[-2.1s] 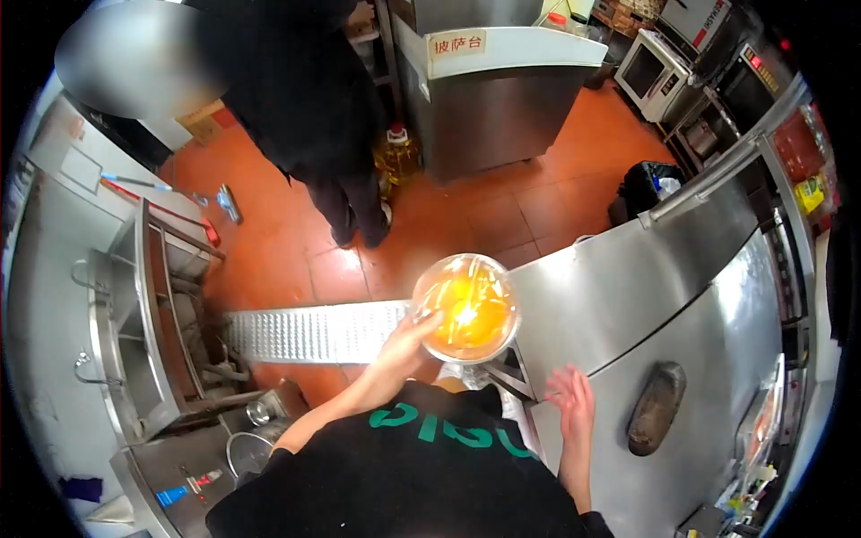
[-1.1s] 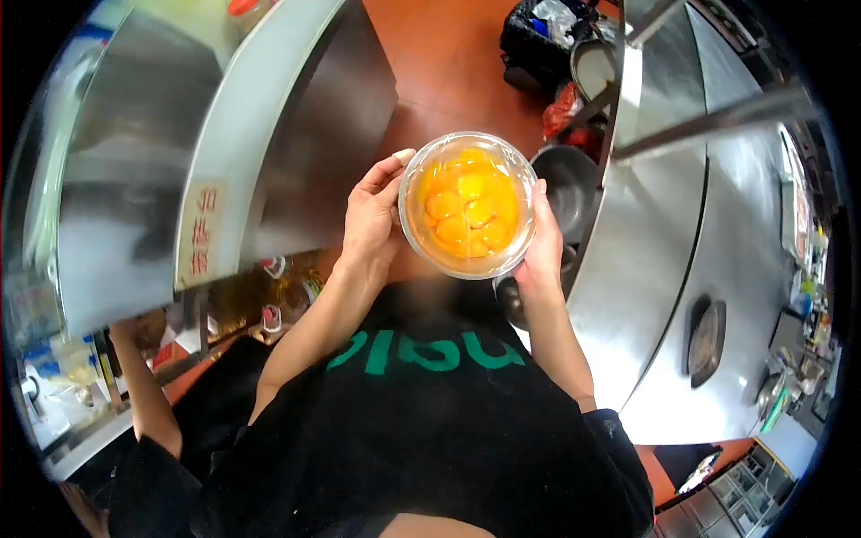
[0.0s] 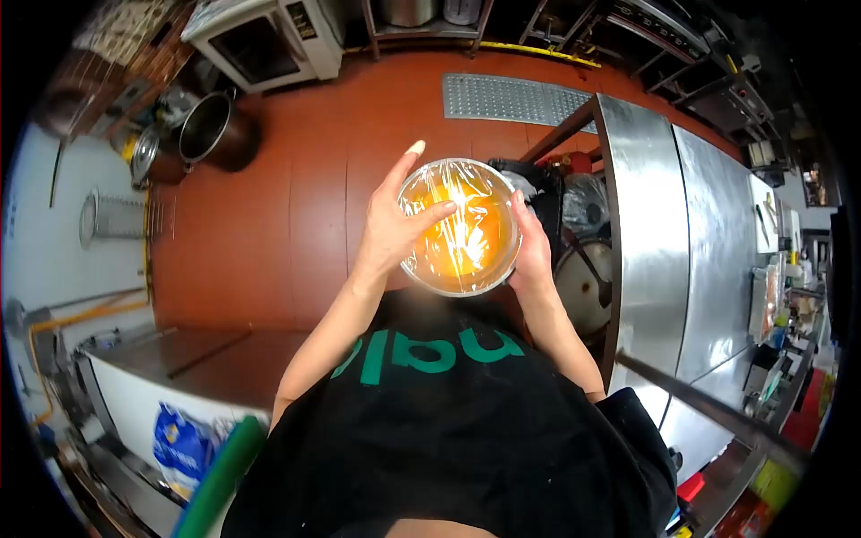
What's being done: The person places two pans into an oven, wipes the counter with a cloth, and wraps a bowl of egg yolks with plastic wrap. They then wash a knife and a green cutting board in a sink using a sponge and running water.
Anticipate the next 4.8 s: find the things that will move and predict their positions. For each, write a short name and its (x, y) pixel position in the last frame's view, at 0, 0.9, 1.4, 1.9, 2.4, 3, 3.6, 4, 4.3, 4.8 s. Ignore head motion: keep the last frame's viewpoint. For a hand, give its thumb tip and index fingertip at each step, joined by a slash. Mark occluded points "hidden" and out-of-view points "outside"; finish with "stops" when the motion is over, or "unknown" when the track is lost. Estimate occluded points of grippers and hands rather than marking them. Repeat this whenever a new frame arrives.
plastic-wrapped bowl of egg yolks: (459, 226) outside (644, 29) (704, 86) (734, 120) (737, 135) (704, 106) (675, 112) (663, 152) hidden
stainless steel fridge door: hidden hidden (677, 153) (677, 153) (677, 153) (668, 161) (612, 99) stops
left hand: (434, 180)/(425, 153) outside (642, 16)/(652, 30) (701, 64)/(705, 77) (735, 109)/(732, 115) (747, 138)/(741, 141) (712, 116)/(706, 117) (720, 148)/(724, 163) (715, 153)/(715, 169) (715, 154)/(718, 174)
right hand: (520, 207)/(496, 205) (588, 6)/(580, 8) (655, 43)/(647, 44) (692, 94)/(688, 94) (713, 151)/(707, 146) (683, 145)/(674, 151) (697, 90)/(698, 92) (673, 100)/(672, 101) (659, 140)/(661, 139) (669, 189)/(661, 192)

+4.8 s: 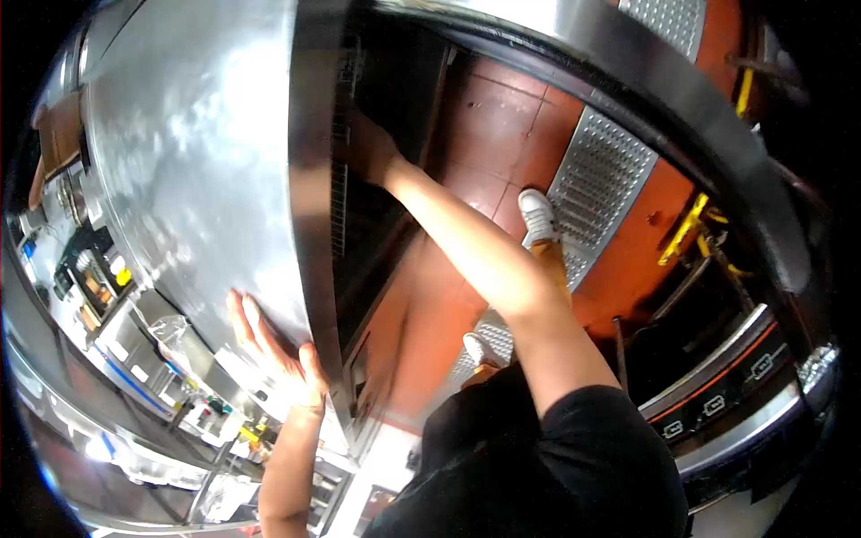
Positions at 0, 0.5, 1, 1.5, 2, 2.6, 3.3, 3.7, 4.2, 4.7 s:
stainless steel fridge door: (639, 87) (592, 176) (362, 386) (362, 386) (362, 386) hidden hidden hidden hidden hidden
left hand: (309, 342)/(243, 296) (302, 368)/(250, 346) (447, 430)/(448, 429) (457, 398)/(459, 391) (430, 371)/(434, 361) (479, 381)/(483, 378) (530, 427)/(535, 423) (511, 435)/(515, 430) (449, 448)/(451, 444) (426, 458)/(430, 454)
right hand: (338, 143)/(340, 115) (735, 246)/(762, 207) (547, 351)/(558, 338) (513, 402)/(522, 390) (465, 328)/(475, 316) (428, 356)/(432, 344) (323, 452)/(323, 451) (334, 510)/(333, 509) (298, 496)/(298, 492) (290, 441)/(290, 441)

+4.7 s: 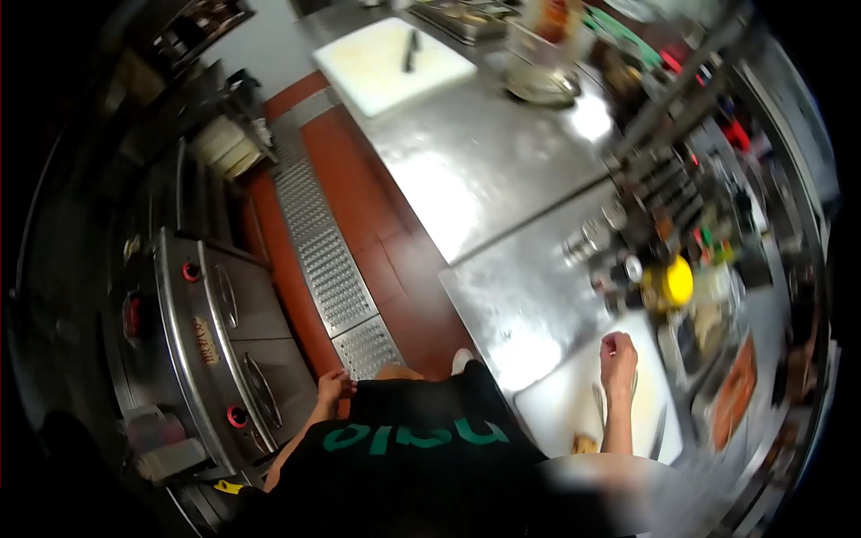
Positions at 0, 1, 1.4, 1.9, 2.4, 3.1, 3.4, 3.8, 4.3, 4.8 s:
left hand: (350, 369)/(350, 370) (263, 126)/(267, 127) (248, 97)/(250, 99) (236, 58)/(238, 59) (215, 68)/(209, 71) (224, 53)/(213, 57) (224, 54)/(213, 58) (221, 57)/(211, 59) (222, 56)/(212, 58) (256, 46)/(254, 45)
right hand: (609, 341)/(609, 339) (269, 107)/(268, 104) (260, 59)/(259, 59) (289, 33)/(291, 32) (286, 20)/(288, 20) (292, 33)/(296, 34) (281, 35)/(284, 38) (264, 44)/(267, 45) (285, 34)/(288, 36) (340, 18)/(343, 19)

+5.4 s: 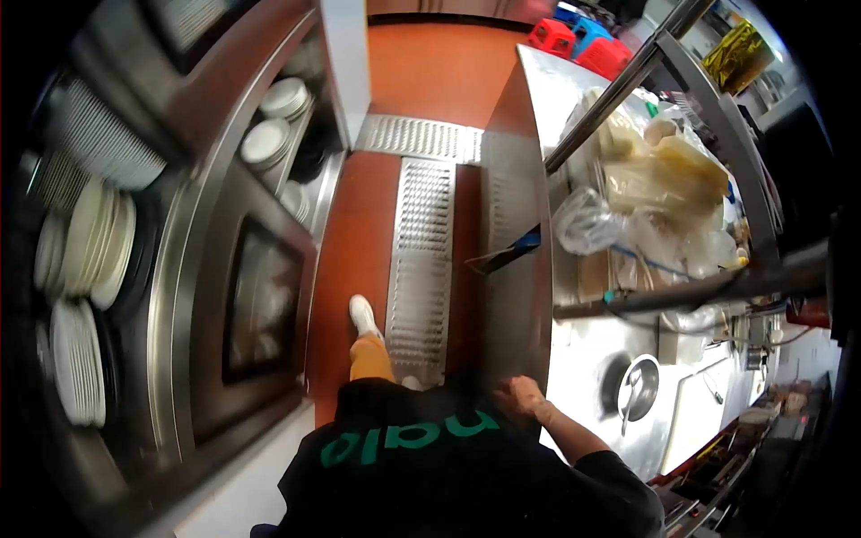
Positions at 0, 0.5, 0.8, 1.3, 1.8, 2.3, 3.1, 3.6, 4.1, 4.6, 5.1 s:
small metal tongs: hidden hidden (657, 116) (657, 116) (657, 116) (657, 116) (671, 110) (678, 107) (682, 115) stops
steel bowl with a square steel container inside: hidden hidden hidden (684, 196) (684, 196) (684, 196) (684, 196) (684, 196) (691, 211) (706, 225) (717, 210)
left hand: (312, 428)/(313, 428) (333, 165)/(334, 171) (402, 83)/(403, 84) (367, 63)/(364, 66) (509, 6)/(505, 7) (573, 51)/(571, 54) (680, 89)/(672, 91) (682, 105)/(680, 106) (685, 113)/(682, 114) stops
right hand: (501, 388)/(503, 383) (453, 200)/(457, 204) (473, 174)/(475, 181) (572, 65)/(586, 68) (596, 74)/(609, 77) (638, 100)/(645, 99) (677, 77)/(680, 78) (659, 172)/(657, 176) (673, 205)/(667, 218) (691, 217)/(687, 230) (704, 194)/(701, 205)

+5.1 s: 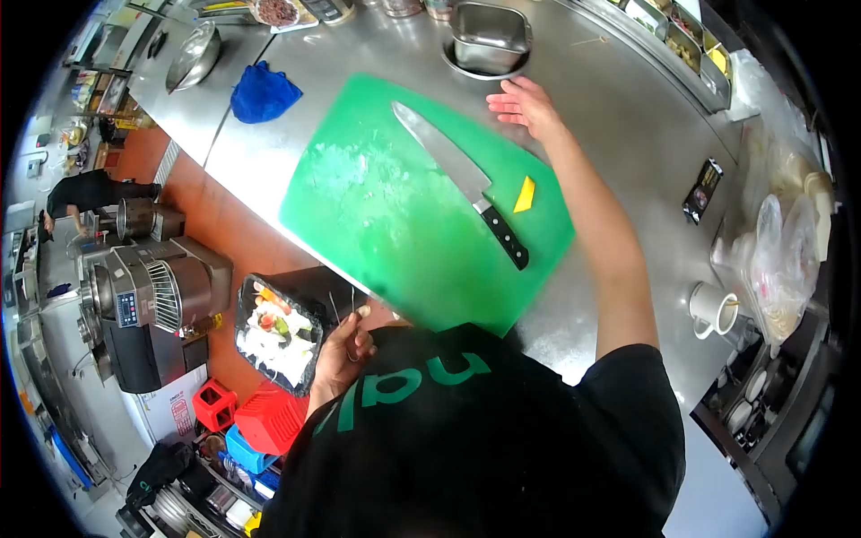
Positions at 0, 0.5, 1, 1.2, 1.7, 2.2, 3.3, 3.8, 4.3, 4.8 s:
small metal tongs: (344, 311) (349, 301) (338, 297) (318, 261) (275, 221) (290, 191) (292, 213) (272, 174) (266, 208) (273, 215)
black-handled chef's knife: (464, 179) (456, 170) (419, 199) (382, 194) (274, 168) (302, 173) (413, 158) (399, 170) (385, 180) (385, 180)
yellow fruit slice: (525, 195) (525, 195) (525, 195) (525, 195) (525, 195) (525, 195) (525, 195) (525, 195) (530, 191) (494, 186)
left hand: (351, 314)/(367, 313) (363, 307)/(372, 302) (349, 299)/(362, 297) (315, 269)/(326, 267) (236, 227)/(248, 223) (234, 226)/(234, 226) (266, 221)/(277, 216) (252, 181)/(259, 183) (251, 193)/(259, 193) (257, 194)/(265, 195)
right hand: (504, 88)/(508, 81) (489, 239)/(502, 221) (443, 278)/(426, 275) (410, 277)/(396, 274) (281, 255)/(290, 249) (316, 250)/(323, 244) (422, 233)/(429, 238) (430, 257)/(446, 251) (526, 202)/(546, 206) (494, 196)/(494, 195)

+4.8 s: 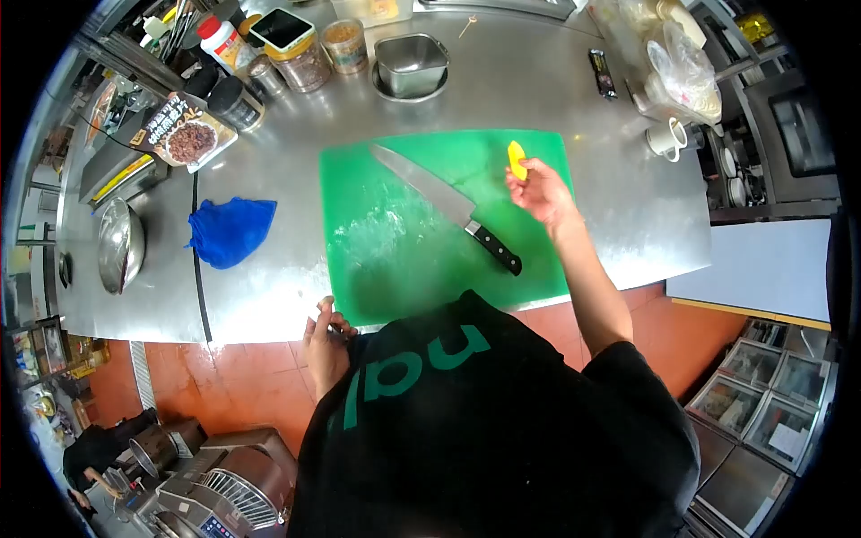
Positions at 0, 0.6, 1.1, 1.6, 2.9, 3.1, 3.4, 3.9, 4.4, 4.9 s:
small metal tongs: (331, 325) (343, 281) (345, 275) (344, 278) (375, 396) (360, 407) (337, 417) (280, 420) (234, 446) (206, 461)
black-handled chef's knife: (451, 206) (451, 206) (451, 206) (451, 206) (417, 212) (402, 223) (380, 154) (299, 205) (165, 242) (92, 368)
yellow fruit slice: (517, 159) (465, 496) (485, 523) hidden hidden hidden hidden hidden hidden hidden
green cutting board: (447, 223) (447, 223) (447, 223) (447, 223) (416, 287) (402, 315) (381, 300) (304, 322) (216, 343) (154, 413)
left hand: (324, 304)/(328, 302) (360, 283)/(365, 283) (363, 277)/(369, 278) (361, 277)/(366, 280) (382, 376)/(388, 366) (366, 401)/(373, 388) (345, 401)/(349, 387) (283, 407)/(287, 394) (230, 418)/(244, 398) (198, 456)/(198, 438)
right hand: (518, 167)/(512, 169) (508, 507)/(437, 477) (529, 521)/(448, 501) (500, 278)/(493, 254) (478, 211)/(481, 195) (462, 226)/(464, 207) (435, 187)/(440, 172) (351, 231)/(366, 211) (210, 291)/(220, 277) (107, 384)/(100, 370)

